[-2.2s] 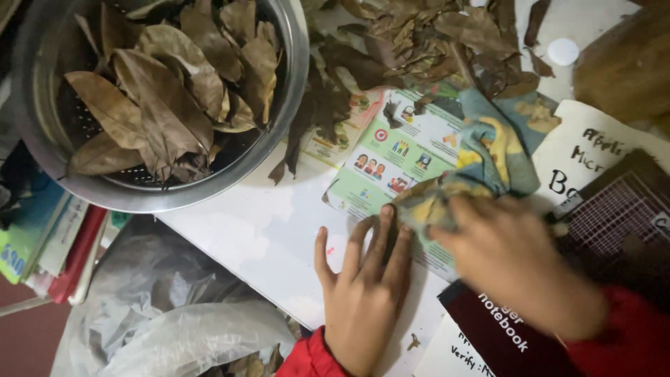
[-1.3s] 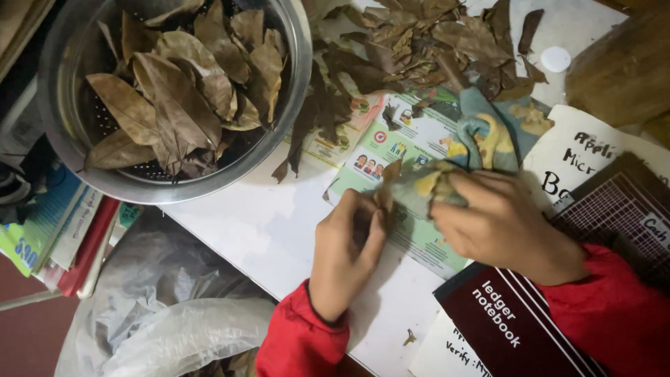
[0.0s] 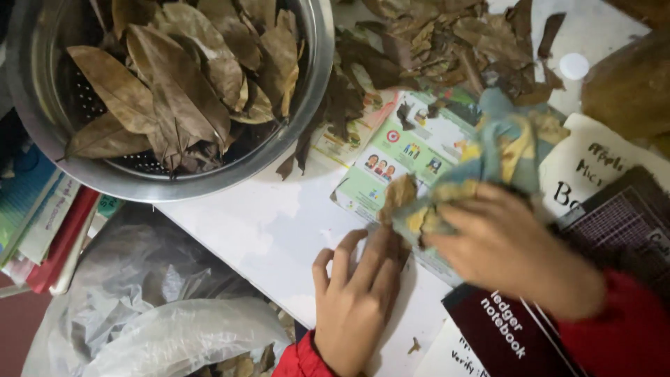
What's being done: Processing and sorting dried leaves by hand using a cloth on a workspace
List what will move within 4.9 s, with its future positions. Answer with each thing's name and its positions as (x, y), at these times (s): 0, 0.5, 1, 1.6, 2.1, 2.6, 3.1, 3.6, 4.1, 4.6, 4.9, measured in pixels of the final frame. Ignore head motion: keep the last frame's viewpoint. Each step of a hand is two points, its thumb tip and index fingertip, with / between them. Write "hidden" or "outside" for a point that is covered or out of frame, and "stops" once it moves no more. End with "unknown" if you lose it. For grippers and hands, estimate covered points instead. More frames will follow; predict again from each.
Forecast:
blue and yellow cloth: (490, 159) (495, 147) (496, 145) (487, 157) (480, 171) (484, 162) (490, 167) (494, 152) (506, 145) (512, 153) (520, 147)
narrow tan dried leaf: (398, 209) (405, 226) (403, 224) (400, 221) (400, 215) (400, 219) (403, 220) (397, 225) (401, 241) (166, 40) outside
left hand: (397, 262)/(391, 257) (403, 269)/(400, 258) (416, 263)/(398, 254) (421, 288)/(416, 192) (419, 288)/(409, 188) (421, 289)/(412, 188) (424, 299)/(416, 194) (420, 279)/(397, 224) (370, 293)/(372, 270) (144, 86)/(124, 106) (128, 16)/outside
right hand: (440, 241)/(427, 240) (456, 191)/(450, 198) (458, 194)/(445, 201) (440, 221)/(441, 228) (445, 266)/(453, 281) (446, 244)/(436, 247) (447, 285)/(443, 294) (452, 233)/(455, 248) (453, 209)/(434, 192) (450, 208)/(437, 203) (449, 208)/(441, 206)

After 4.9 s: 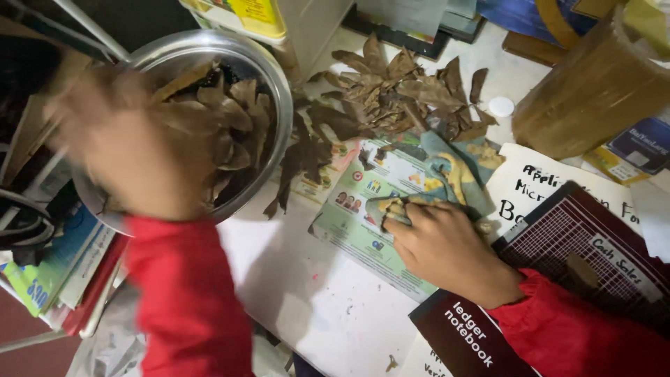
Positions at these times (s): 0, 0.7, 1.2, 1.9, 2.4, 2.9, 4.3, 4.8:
blue and yellow cloth: (450, 176) (450, 176) (436, 169) (432, 174) (436, 178) (441, 176) (440, 180) (438, 190)
oval brown dried leaf: hidden hidden (377, 169) (368, 221) (374, 234) (370, 235) (366, 224) (367, 222)
left hand: (150, 115)/(142, 88) (363, 40)/(364, 39) (377, 203)/(365, 190) (350, 232)/(357, 214) (366, 250)/(355, 208) (371, 252)/(360, 189) (375, 270)/(356, 186) (377, 243)/(355, 187)
right hand: (403, 231)/(396, 230) (408, 241)/(394, 225) (387, 207)/(413, 225) (374, 211)/(399, 223) (374, 219)/(392, 220) (408, 226)/(403, 225) (429, 249)/(405, 247) (438, 272)/(428, 281)

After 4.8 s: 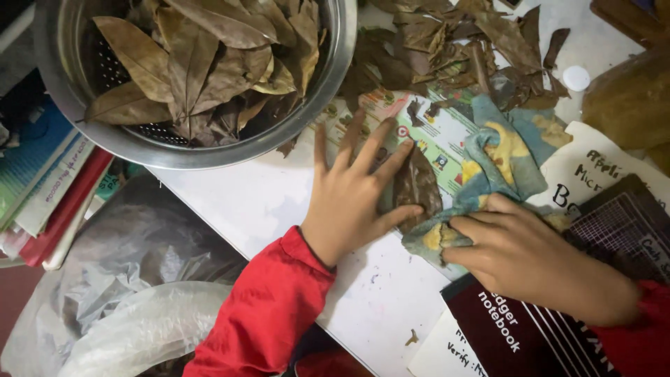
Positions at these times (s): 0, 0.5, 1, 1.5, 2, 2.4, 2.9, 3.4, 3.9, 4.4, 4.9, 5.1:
blue and yellow cloth: (494, 162) (501, 132) (499, 141) (504, 131) (519, 131) (515, 128) (519, 130) (507, 138) (499, 132) (485, 155) (475, 158) (485, 138)
oval brown dried leaf: (417, 186) (417, 200) (416, 226) (407, 213) (423, 152) (431, 201) (426, 210) (407, 200) (417, 195) (403, 179) (400, 187) (392, 183)
left hand: (424, 212)/(410, 143) (409, 222)/(409, 139) (411, 234)/(405, 147) (420, 215)/(407, 180) (402, 139)/(439, 111) (407, 220)/(409, 199) (411, 226)/(395, 223) (367, 249)/(383, 223) (411, 268)/(399, 234) (399, 270)/(393, 241) (395, 277)/(387, 251) (394, 277)/(387, 248)
right hand: (474, 252)/(462, 259) (455, 183)/(457, 187) (464, 221)/(459, 222) (466, 176)/(455, 180) (469, 175)/(456, 176) (466, 175)/(459, 180) (480, 170)/(480, 187) (450, 199)/(463, 214) (474, 141)/(481, 143) (433, 225)/(442, 244) (420, 239)/(438, 251) (443, 198)/(449, 211)

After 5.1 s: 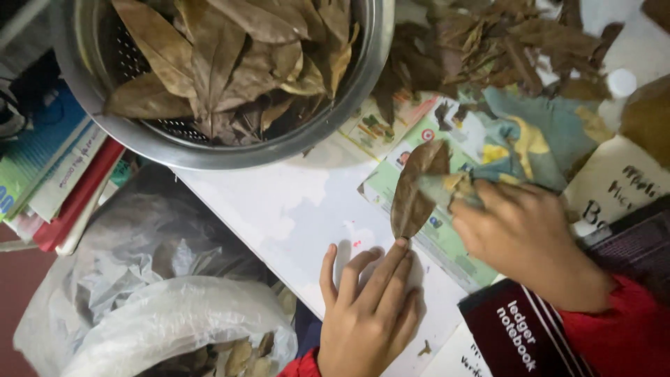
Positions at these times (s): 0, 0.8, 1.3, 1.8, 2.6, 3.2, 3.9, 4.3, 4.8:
blue and yellow cloth: (518, 145) (522, 144) (512, 163) (511, 176) (495, 182) (514, 158) (528, 145) (520, 154) (505, 180)
left hand: (415, 287)/(409, 256) (415, 293)/(405, 264) (415, 289)/(405, 262) (413, 289)/(404, 269) (411, 294)/(398, 283) (404, 292)/(393, 288) (406, 288)/(396, 287) (405, 284)/(398, 285) (408, 281)/(401, 283)
right hand: (467, 205)/(473, 219) (462, 197)/(465, 213) (441, 231)/(451, 248) (449, 255)/(458, 264) (430, 265)/(428, 269) (490, 221)/(497, 238) (503, 201)/(511, 198) (461, 190)/(462, 195) (444, 267)/(438, 267)

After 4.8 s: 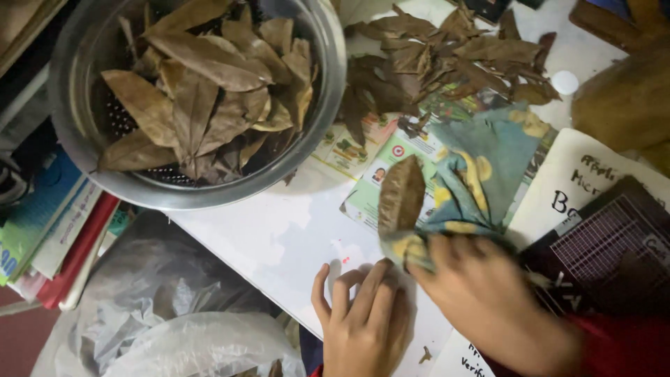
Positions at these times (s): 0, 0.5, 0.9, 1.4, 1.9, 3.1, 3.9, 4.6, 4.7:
blue and yellow cloth: (476, 178) (484, 147) (500, 158) (477, 182) (499, 170) (494, 155) (497, 161) (481, 164) (476, 162)
oval brown dried leaf: (401, 199) (404, 210) (399, 225) (403, 207) (392, 221) hidden (254, 55) stops
small round dried leaf: hidden hidden hidden hidden hidden hidden (424, 109) (387, 203) (385, 208)
left hand: (398, 284)/(391, 287) (394, 272)/(397, 255) (346, 287)/(359, 266) (351, 256)/(356, 255) (351, 263)/(358, 257) (364, 97)/(379, 80) (406, 126)/(401, 118) (392, 261)/(384, 228) (388, 263)/(383, 230)
right hand: (434, 268)/(429, 269) (447, 179)/(449, 191) (466, 173)/(481, 200) (415, 262)/(413, 264) (455, 231)/(463, 259) (438, 208)/(440, 214) (431, 210)/(432, 206) (419, 228)/(419, 226) (419, 225)/(423, 226)

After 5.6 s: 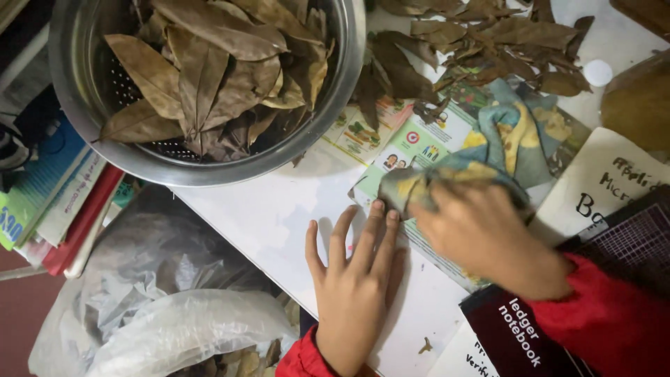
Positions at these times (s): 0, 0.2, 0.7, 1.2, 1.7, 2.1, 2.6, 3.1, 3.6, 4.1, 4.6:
blue and yellow cloth: (490, 147) (502, 138) (501, 172) (505, 163) (501, 163) (496, 147) (496, 147) (508, 142) (501, 151) (507, 157) (505, 171)
small round dried leaf: (394, 191) (402, 196) (414, 204) (419, 209) (417, 205) (415, 197) (418, 203) (417, 203) (417, 200) (408, 196) (421, 211)
left hand: (399, 246)/(393, 214) (400, 247)/(396, 213) (412, 229)/(412, 185) (404, 227)/(402, 214) (412, 233)/(406, 211) (417, 234)/(404, 212) (413, 232)/(407, 217) (414, 234)/(402, 229) (417, 237)/(406, 228) (387, 232)/(392, 210) (365, 231)/(392, 219)
right hand: (424, 204)/(425, 206) (438, 190)/(444, 203) (468, 245)/(465, 253) (476, 238)/(455, 235) (476, 246)/(459, 236) (458, 201)/(454, 204) (456, 205)/(456, 212) (475, 206)/(462, 204) (466, 208)/(466, 214) (469, 197)/(492, 206) (471, 197)/(500, 210)

